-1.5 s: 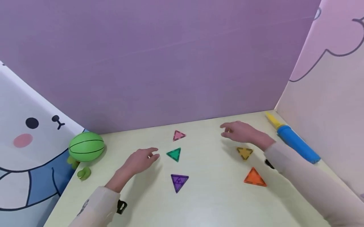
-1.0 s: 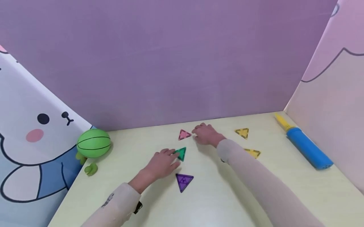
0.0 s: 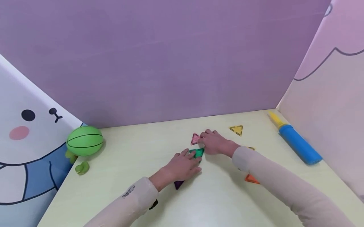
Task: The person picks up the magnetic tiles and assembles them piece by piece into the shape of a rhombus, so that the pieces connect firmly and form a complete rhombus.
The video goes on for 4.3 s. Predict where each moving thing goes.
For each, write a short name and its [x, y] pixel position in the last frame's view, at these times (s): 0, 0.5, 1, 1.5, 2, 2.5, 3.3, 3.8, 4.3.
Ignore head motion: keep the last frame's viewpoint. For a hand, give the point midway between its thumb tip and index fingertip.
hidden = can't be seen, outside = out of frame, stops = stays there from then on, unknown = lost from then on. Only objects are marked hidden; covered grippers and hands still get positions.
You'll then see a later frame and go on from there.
pink triangular magnetic tile: [195, 139] [196, 140] [198, 143] [198, 144] [198, 143] [198, 144] [198, 144] [199, 142] [200, 145]
green triangular magnetic tile: [191, 152] [200, 153] stops

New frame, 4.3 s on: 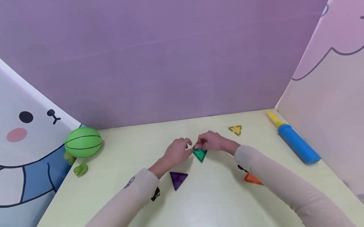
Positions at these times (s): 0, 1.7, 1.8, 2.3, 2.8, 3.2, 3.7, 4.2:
purple triangular magnetic tile: [178, 180] [191, 169] [191, 168] [193, 166] stops
left hand: [192, 149] [188, 168] [188, 168] [190, 166] [183, 166] [180, 170] [177, 168] [174, 168]
right hand: [199, 148] [203, 152] [202, 152] [202, 153] stops

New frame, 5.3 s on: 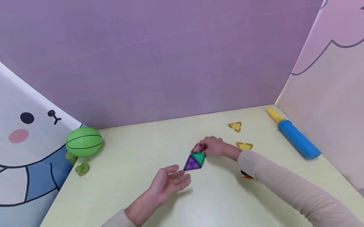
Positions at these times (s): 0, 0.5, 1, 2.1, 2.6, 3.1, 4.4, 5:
purple triangular magnetic tile: [192, 164] [189, 162] [188, 161] [188, 159] [187, 159] [188, 158] [188, 157] [190, 154]
left hand: [177, 167] [173, 164] [173, 162] [171, 161] [170, 160] [174, 160] [184, 154] [190, 151]

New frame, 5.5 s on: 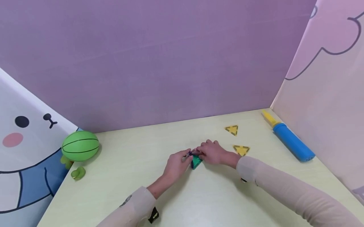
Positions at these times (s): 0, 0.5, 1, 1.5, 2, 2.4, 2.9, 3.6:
pink triangular magnetic tile: [196, 152] [197, 153] [193, 154] [187, 153] hidden hidden hidden [180, 156]
green triangular magnetic tile: [196, 161] [196, 163] [195, 161] [190, 160] [186, 159] [183, 159] stops
purple triangular magnetic tile: [190, 156] [192, 156] [189, 159] [186, 162] [182, 162] [180, 163] [179, 163] [177, 163]
left hand: [191, 153] [193, 153] [191, 157] [187, 156] [183, 157] [181, 158] [203, 153] [255, 190]
right hand: [197, 156] [197, 157] [204, 153] [233, 152] [250, 171] [249, 175] [247, 160] [237, 148]

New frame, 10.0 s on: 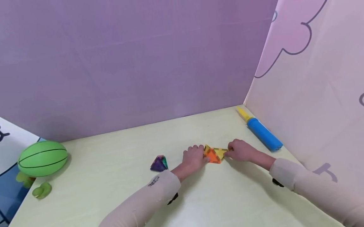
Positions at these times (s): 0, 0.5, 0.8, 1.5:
right hand: [226, 155] [223, 150] [218, 150] [213, 154]

